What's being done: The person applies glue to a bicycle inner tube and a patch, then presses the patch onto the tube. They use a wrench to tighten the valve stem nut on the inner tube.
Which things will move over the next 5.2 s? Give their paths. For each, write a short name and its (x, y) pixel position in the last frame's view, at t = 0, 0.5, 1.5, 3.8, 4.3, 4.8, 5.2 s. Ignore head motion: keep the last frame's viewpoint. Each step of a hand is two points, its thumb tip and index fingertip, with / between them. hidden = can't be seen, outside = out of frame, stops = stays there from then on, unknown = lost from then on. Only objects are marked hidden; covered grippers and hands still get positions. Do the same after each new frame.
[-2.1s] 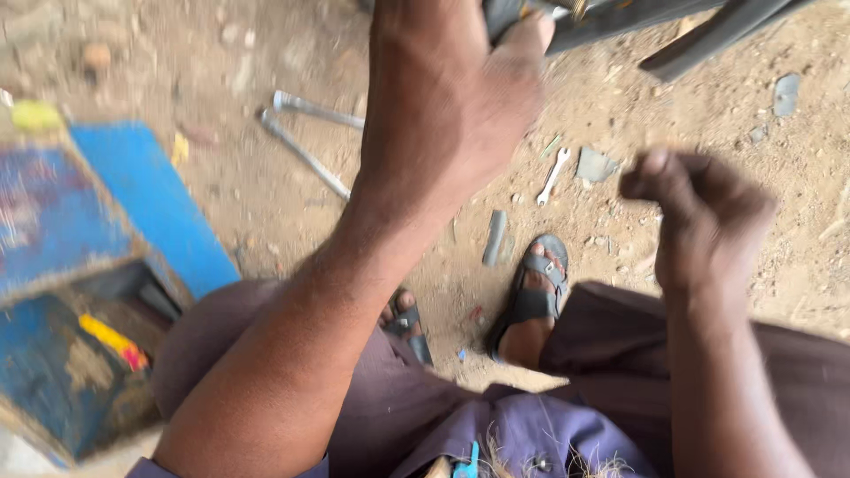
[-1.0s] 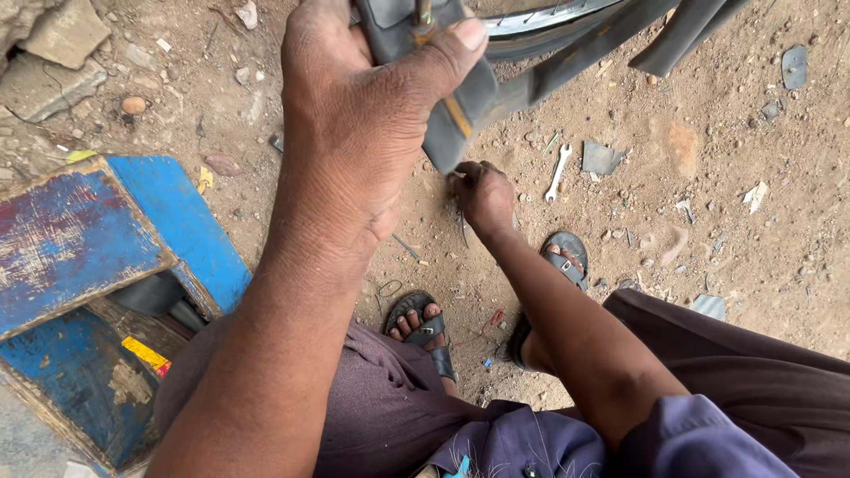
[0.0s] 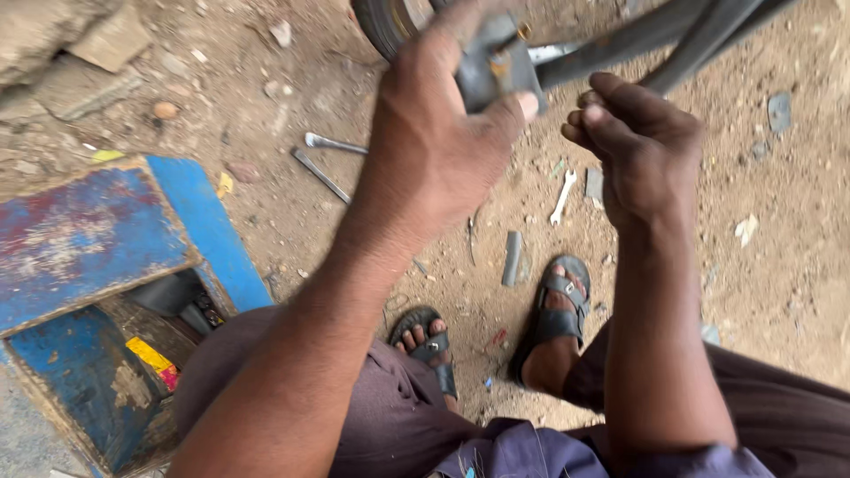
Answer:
gray bicycle inner tube: (494, 60) (508, 40) outside hidden hidden hidden outside
left hand: (534, 87)/outside (536, 134)/(539, 1) (548, 131)/(546, 1) unknown
right hand: (594, 109)/(595, 87) (550, 116)/(582, 74) (545, 119)/(562, 90) (483, 165)/(486, 162) (460, 151)/(462, 144) (462, 56)/(466, 37) outside

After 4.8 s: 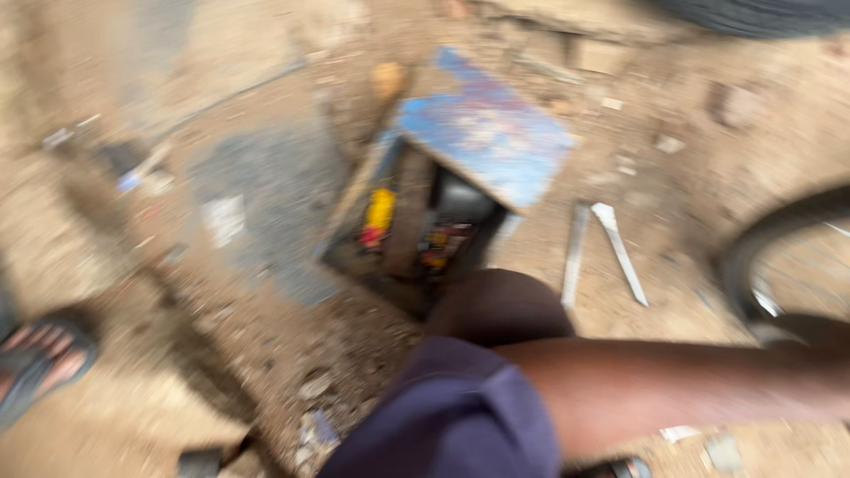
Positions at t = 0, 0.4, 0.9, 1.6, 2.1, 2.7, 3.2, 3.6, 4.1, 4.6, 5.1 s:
right hand: (765, 293)/(775, 287) outside outside outside outside outside outside outside outside outside outside

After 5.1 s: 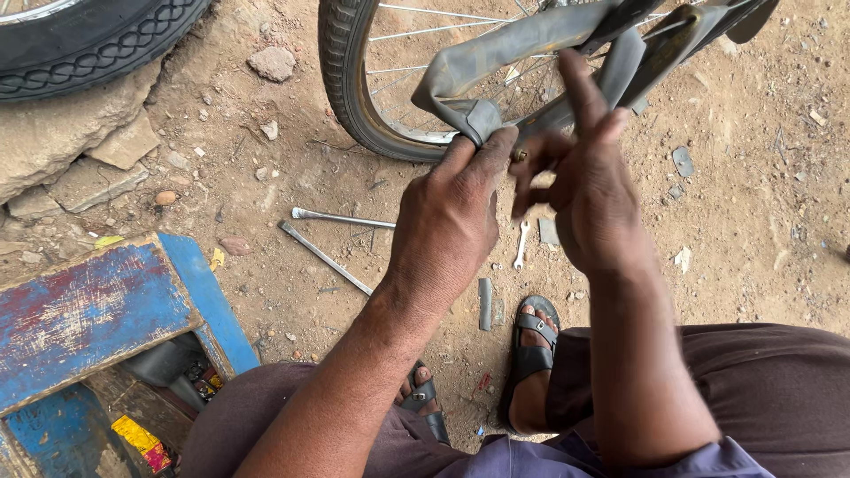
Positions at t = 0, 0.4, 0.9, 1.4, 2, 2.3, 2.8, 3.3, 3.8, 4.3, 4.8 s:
gray bicycle inner tube: (465, 106) (460, 102) (468, 93) (470, 92) (472, 91) (471, 94) (455, 82) (503, 112) (497, 130) (489, 113) (477, 92)
small silver wrench: (521, 246) (521, 246) (521, 246) (521, 246) (521, 246) (521, 246) (521, 246) (521, 246) (521, 246) (509, 222) (509, 184)
small brass valve nut: (518, 155) (522, 152) (525, 149) (526, 149) hidden hidden hidden hidden hidden (517, 112) (513, 142)
left hand: (494, 183)/(506, 124) (500, 170)/(503, 87) (506, 167)/(503, 91) (510, 165)/(506, 89) (504, 165)/(508, 91) (504, 163)/(510, 88) (508, 150)/(490, 81) (515, 188)/(527, 127) (521, 160)/(504, 137) (490, 128)/(490, 116) (500, 139)/(498, 106)
right hand: (626, 132)/(546, 70) (636, 131)/(558, 67) (638, 120)/(548, 76) (633, 114)/(548, 70) (623, 97)/(546, 69) (623, 103)/(550, 69) (525, 115)/(549, 42) (554, 129)/(576, 58) (572, 130)/(551, 142) (496, 245)/(507, 246) (526, 176)/(523, 173)

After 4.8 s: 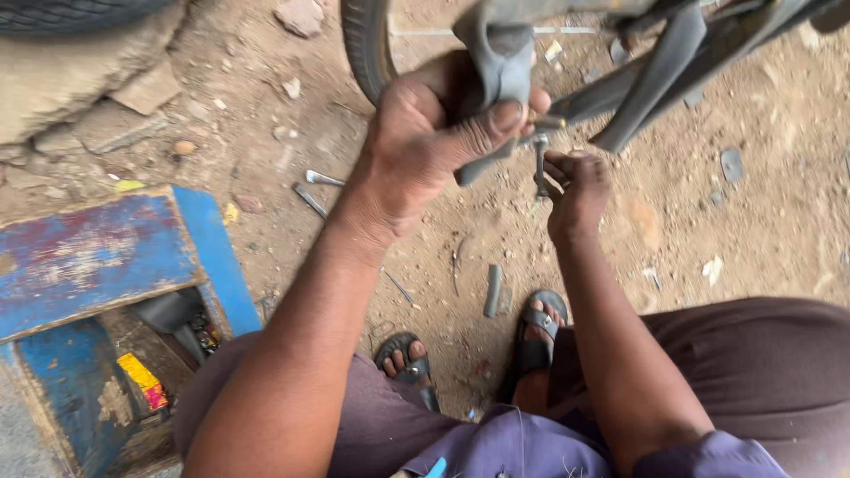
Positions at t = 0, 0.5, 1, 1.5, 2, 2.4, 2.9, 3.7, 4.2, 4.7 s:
gray bicycle inner tube: (502, 60) (496, 74) (485, 69) (449, 34) (474, 64) (507, 96) (503, 107) (513, 104) (518, 103) (485, 88)
small silver wrench: (541, 167) (502, 191) (501, 192) (493, 196) (568, 156) (584, 155) (525, 223) (528, 175) (545, 170) (497, 201)
small brass valve nut: (537, 121) hidden hidden hidden (485, 123) (526, 149) (505, 169) (499, 168) (507, 170) (499, 143)
left hand: (519, 116)/(526, 79) (516, 134)/(508, 88) (502, 131)/(493, 90) (447, 84)/(477, 75) (473, 101)/(486, 101) (524, 147)/(525, 129) (518, 159)/(512, 139) (521, 150)/(516, 131) (519, 156)/(510, 168) (496, 135)/(494, 155)
right hand: (565, 161)/(563, 156) (504, 192)/(494, 199) (504, 200)/(508, 188) (520, 209)/(504, 193) (542, 177)/(520, 175) (552, 165)/(541, 161) (532, 206)/(511, 214) (520, 180)/(514, 188) (547, 184)/(539, 193) (509, 200)/(499, 235)

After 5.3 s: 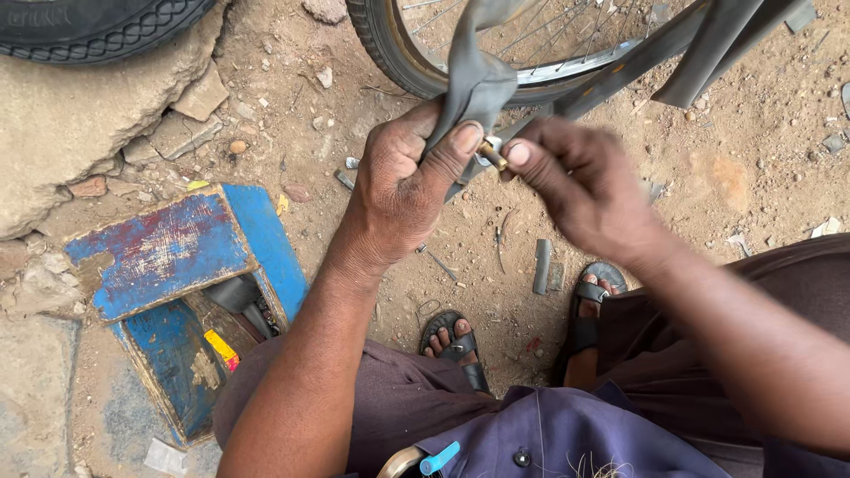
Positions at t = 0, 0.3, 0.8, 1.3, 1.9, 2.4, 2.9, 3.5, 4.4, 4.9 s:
gray bicycle inner tube: (478, 82) (471, 76) (478, 88) (464, 74) (483, 71) (480, 75) (486, 78) (471, 72) (476, 82) (454, 70)
small silver wrench: (497, 149) (488, 174) (513, 141) (485, 173) (491, 171) (503, 137) (508, 135) (505, 129) (482, 176) (479, 128)
small brass valve nut: (485, 149) (484, 152) (483, 158) hidden hidden (487, 143) (493, 141) (488, 125) (477, 125) (470, 124)
left hand: (472, 134)/(490, 133) (464, 125)/(476, 117) (477, 141)/(496, 120) (464, 124)/(480, 116) (475, 124)/(489, 110) (475, 135)/(495, 113) (471, 132)/(488, 119) (465, 127)/(477, 94) stops
right hand: (502, 158)/(505, 174) (496, 184)/(486, 224) (518, 162)/(538, 148) (487, 175)/(479, 211) (494, 150)/(484, 187) (510, 146)/(500, 169) (516, 139)/(514, 164) (509, 129)/(511, 162) (500, 158)/(492, 188) (498, 132)/(486, 167)

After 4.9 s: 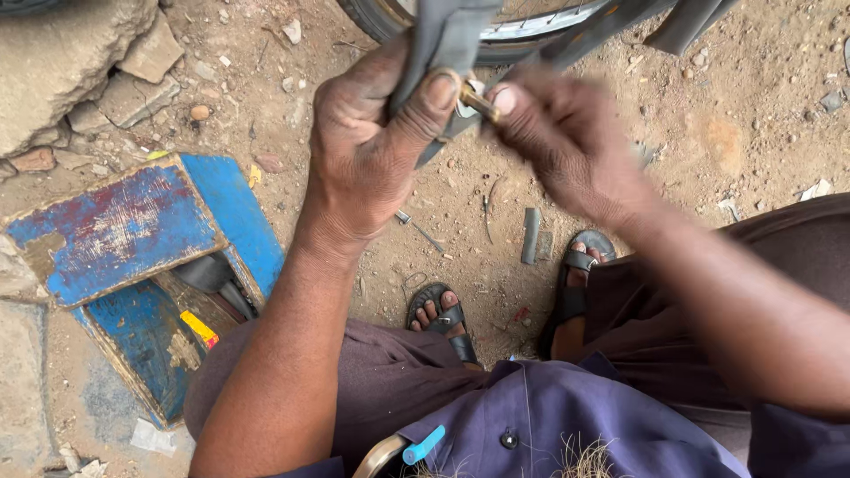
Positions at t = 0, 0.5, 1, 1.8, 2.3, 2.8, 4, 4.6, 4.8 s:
gray bicycle inner tube: (449, 29) (446, 24) (482, 36) (435, 26) (452, 30) (444, 30) (459, 25) (430, 26) (446, 26)
small silver wrench: (475, 98) (503, 96) (479, 148) (458, 137) (474, 124) (466, 139) (503, 147) (636, 47) (483, 117)
small brass valve nut: (466, 94) (470, 73) (463, 74) (452, 75) (459, 82) (444, 84) (489, 84) (472, 79) (465, 77)
left hand: (453, 98)/(468, 63) (429, 66)/(466, 58) (472, 81)/(481, 58) (432, 67)/(453, 39) (423, 64)/(461, 42) (418, 59)/(453, 44) (462, 94)/(479, 72) (455, 83)/(460, 55) (448, 82)/(459, 63)
right hand: (497, 103)/(483, 142) (530, 95)/(522, 134) (495, 135)/(483, 170) (483, 130)/(474, 185) (493, 128)/(490, 166) (486, 141)/(484, 174) (518, 124)/(485, 144) (519, 105)/(514, 96) (490, 139)/(477, 155)

